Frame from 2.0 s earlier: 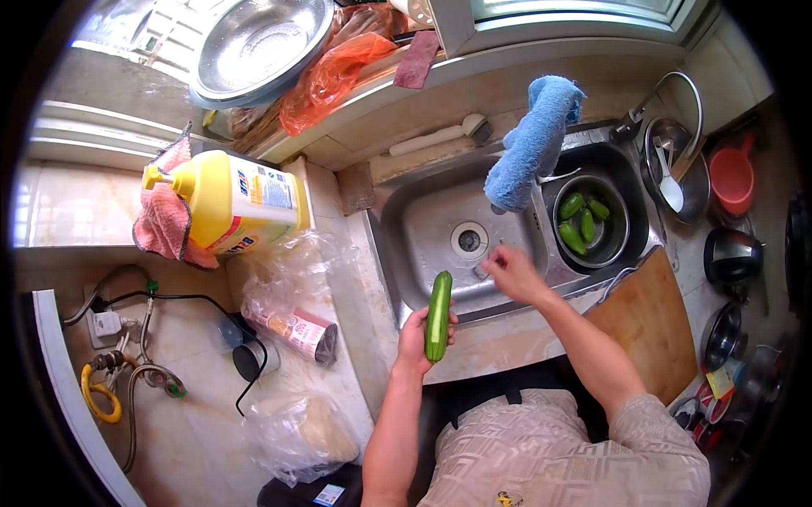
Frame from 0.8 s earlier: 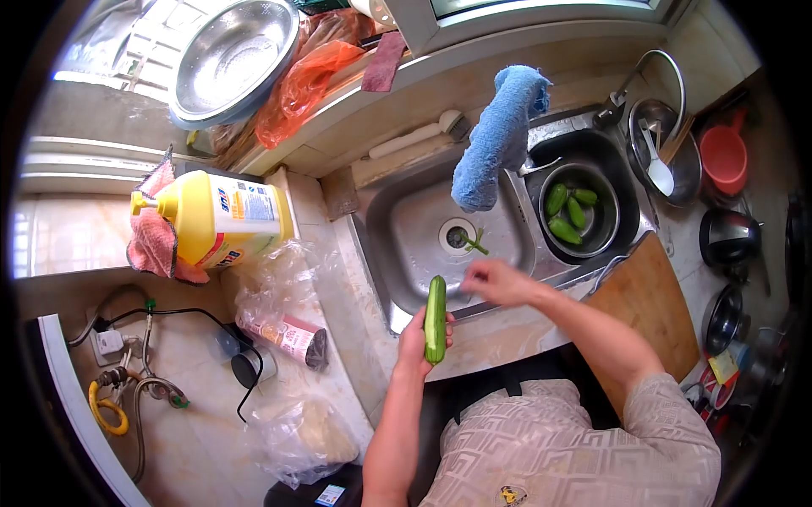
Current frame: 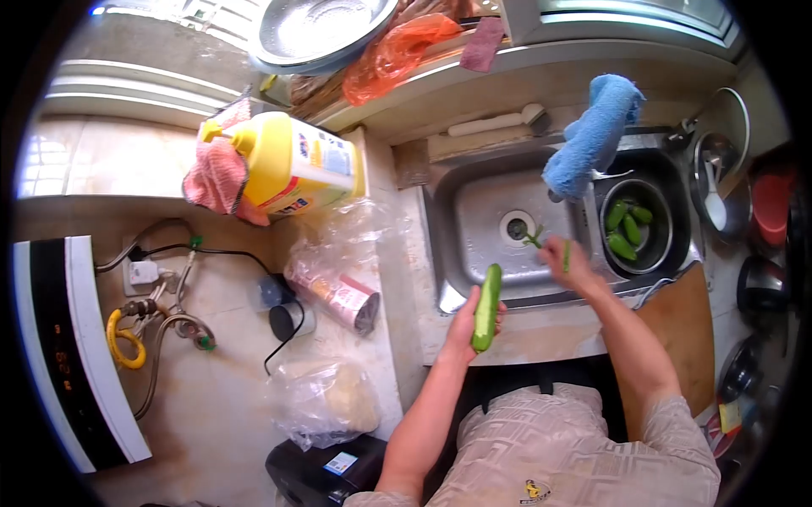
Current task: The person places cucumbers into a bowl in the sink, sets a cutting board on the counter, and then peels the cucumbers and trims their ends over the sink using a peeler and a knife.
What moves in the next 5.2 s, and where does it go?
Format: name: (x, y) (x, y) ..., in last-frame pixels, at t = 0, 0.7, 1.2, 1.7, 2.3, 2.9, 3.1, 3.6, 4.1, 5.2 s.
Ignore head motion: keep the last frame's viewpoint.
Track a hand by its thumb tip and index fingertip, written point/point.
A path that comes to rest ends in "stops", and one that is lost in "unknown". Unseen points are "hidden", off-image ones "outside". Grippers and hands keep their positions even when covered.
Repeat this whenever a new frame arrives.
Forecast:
long cucumber: (487, 308) (486, 325) (486, 325) (490, 301) (488, 314) (491, 313) (490, 324) (495, 305) (495, 323) (495, 322)
metal peeler: (539, 257) (516, 267) (522, 255) (493, 322) (535, 254) (506, 291) (529, 261) (503, 314) (516, 277) (515, 280)
left hand: (474, 288)/(497, 299) (482, 300)/(499, 307) (482, 300)/(499, 306) (480, 285)/(499, 292) (476, 291)/(501, 302) (485, 291)/(504, 300) (486, 300)/(509, 307) (487, 282)/(509, 291) (491, 299)/(511, 306) (493, 294)/(510, 306)
right hand: (542, 254)/(546, 251) (516, 257)/(518, 266) (523, 254)/(523, 262) (498, 313)/(502, 314) (533, 252)/(535, 256) (507, 281)/(508, 288) (528, 249)/(530, 251) (511, 305)/(513, 311) (518, 269)/(519, 273) (517, 269)/(519, 274)

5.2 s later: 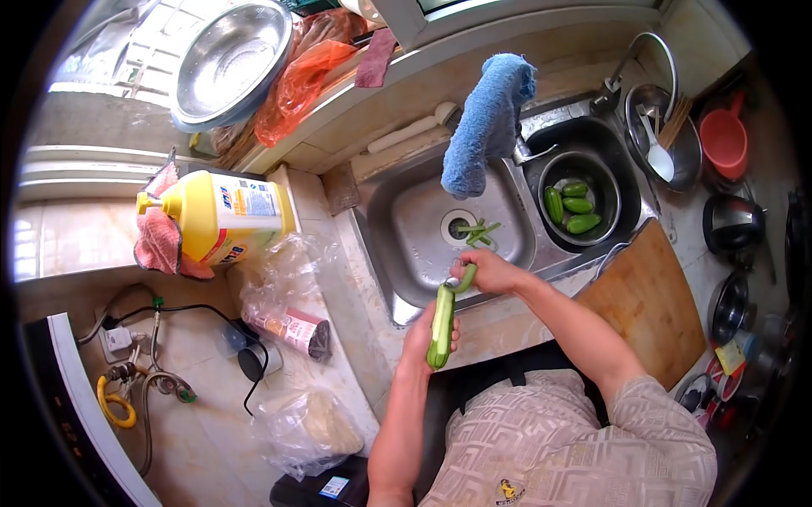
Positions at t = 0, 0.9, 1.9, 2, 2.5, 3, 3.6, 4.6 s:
metal peeler: (453, 281) (452, 293) (456, 294) (463, 273) (445, 332) (452, 278) (446, 325) (457, 267)
left hand: (433, 300)/(453, 308) (437, 298)/(458, 303) (444, 294)/(463, 305) (443, 301)/(467, 306) (425, 284)/(452, 286) (433, 300)/(454, 303) (432, 287)/(453, 290) (431, 305)/(466, 310)
right hand: (452, 270)/(457, 275) (452, 283)/(462, 290) (456, 284)/(463, 288) (462, 262)/(468, 267) (445, 316)/(450, 319) (450, 271)/(457, 279) (446, 312)/(449, 316) (456, 256)/(464, 269)

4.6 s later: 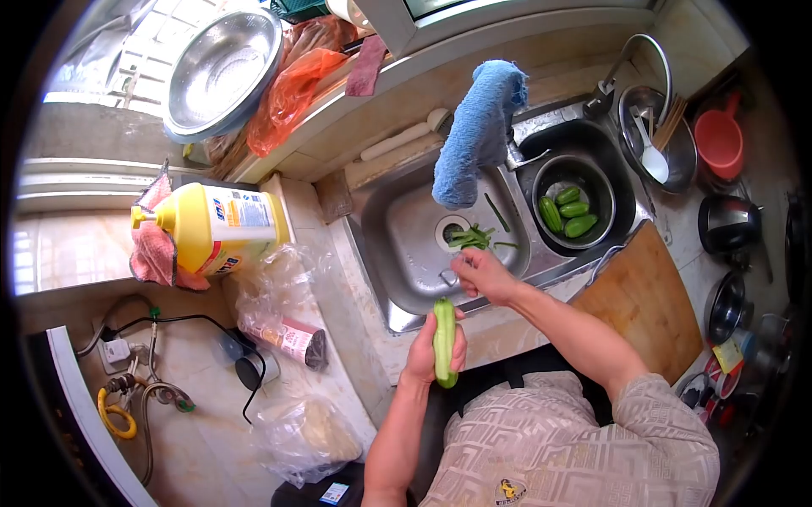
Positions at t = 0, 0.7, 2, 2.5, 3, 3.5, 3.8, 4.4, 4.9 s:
long cucumber: (444, 343) (446, 333) (445, 328) (450, 323) (445, 328) (448, 348) (448, 342) (447, 324) (454, 336)
metal peeler: (450, 275) (461, 274) (457, 302) (461, 297) (455, 297) (458, 280) (454, 301) (465, 280) (470, 278)
left hand: (425, 313)/(461, 318) (456, 324)/(458, 306) (460, 324)/(448, 312) (461, 319)/(449, 306) (457, 326)/(455, 320) (425, 318)/(458, 315) (418, 307)/(452, 302) (406, 319)/(430, 294) (442, 309)/(464, 305)
right hand: (450, 264)/(458, 277) (458, 267)/(470, 273) (452, 291)/(465, 297) (461, 276)/(472, 287) (453, 282)/(468, 290) (454, 269)/(464, 279) (456, 287)/(463, 299) (479, 267)/(473, 276) (482, 267)/(480, 276)

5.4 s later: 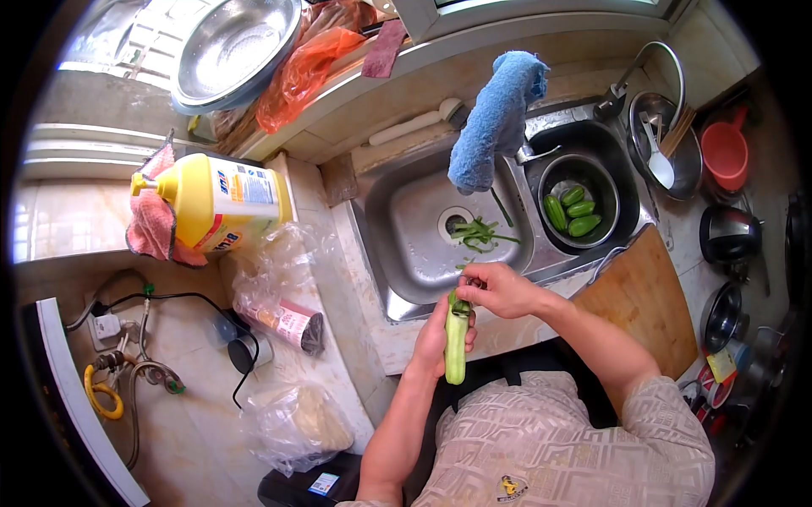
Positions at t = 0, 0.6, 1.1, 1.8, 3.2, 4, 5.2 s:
left hand: (444, 297)/(469, 302) (441, 297)/(459, 292) (440, 297)/(458, 286) (438, 299)/(459, 292) (437, 297)/(458, 299) stops
right hand: (459, 290)/(466, 292) (453, 284)/(458, 288) (448, 279)/(454, 283) (449, 293)/(455, 297) (445, 287)/(454, 290) (444, 286)/(451, 290) (441, 290)/(449, 295)

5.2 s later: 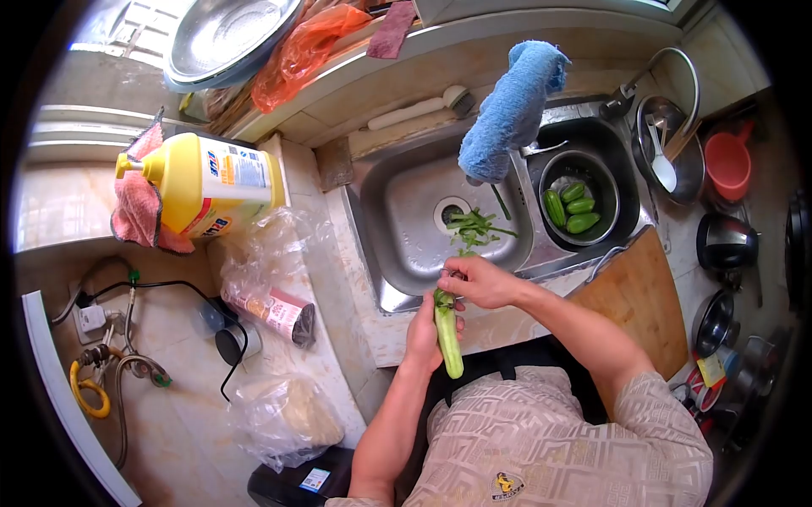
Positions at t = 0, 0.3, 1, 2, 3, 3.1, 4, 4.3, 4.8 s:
long cucumber: (448, 335) (444, 339) (445, 339) (441, 343) (438, 310) (438, 310) (414, 313) (412, 311) (432, 293)
metal peeler: (447, 297) (456, 262) (445, 304) (452, 278) (445, 304) (444, 298) (472, 305) (471, 305) (463, 293)
left hand: (430, 295)/(454, 294) (432, 298)/(450, 300) (428, 297)/(451, 299) (444, 322)/(452, 304) (452, 304)/(439, 299) (450, 306)/(438, 301) (447, 300)/(438, 295) (450, 298)/(442, 292) (445, 289)/(438, 283)
right hand: (441, 284)/(448, 288) (457, 249)/(460, 259) (441, 286)/(447, 292) (446, 255)/(451, 262) (440, 287)/(448, 292) (442, 280)/(450, 284) (452, 296)/(452, 293) (449, 295)/(456, 290) (453, 272)/(444, 276)

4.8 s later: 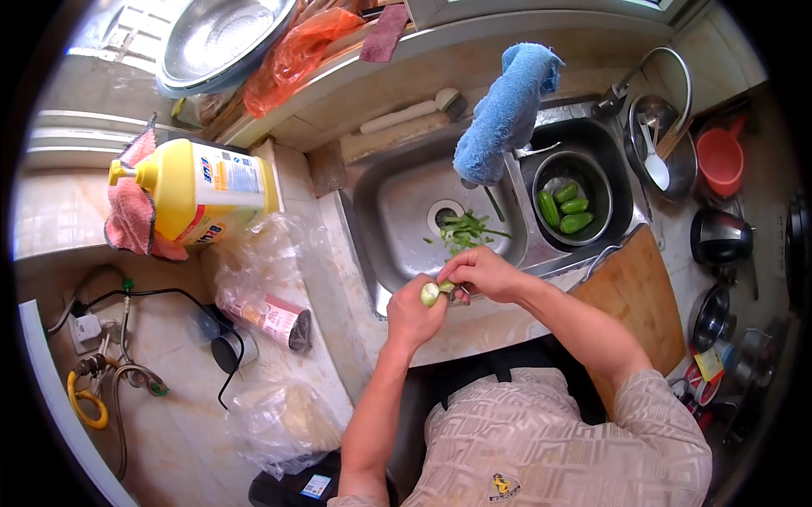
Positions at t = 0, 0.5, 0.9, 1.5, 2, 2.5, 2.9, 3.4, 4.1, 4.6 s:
long cucumber: (429, 297) (433, 296) (464, 267) (557, 197) (570, 188) (566, 185) stops
metal peeler: (459, 295) (478, 251) (490, 248) hidden hidden hidden hidden hidden (493, 262) (461, 297)
short cucumber: (566, 193) (566, 193) (566, 193) (566, 193) hidden hidden hidden hidden (453, 291) (451, 291)
left hand: (441, 292)/(434, 286) (445, 256)/(439, 251) (483, 246)/(475, 244) (576, 195)/(560, 183) (573, 200)/(565, 185) (578, 205)/(587, 195) (617, 155)/(604, 154) (618, 100)/(604, 107) (440, 265)/(461, 268) (440, 271)/(462, 277)
right hand: (449, 275)/(440, 279) (485, 239)/(485, 229) (506, 238)/(504, 233) (493, 280)/(489, 273) (499, 280)/(495, 278) (476, 270)/(478, 269) (492, 280)/(493, 267) (498, 275)/(499, 269) (506, 260)/(504, 263) (460, 295)/(463, 293)

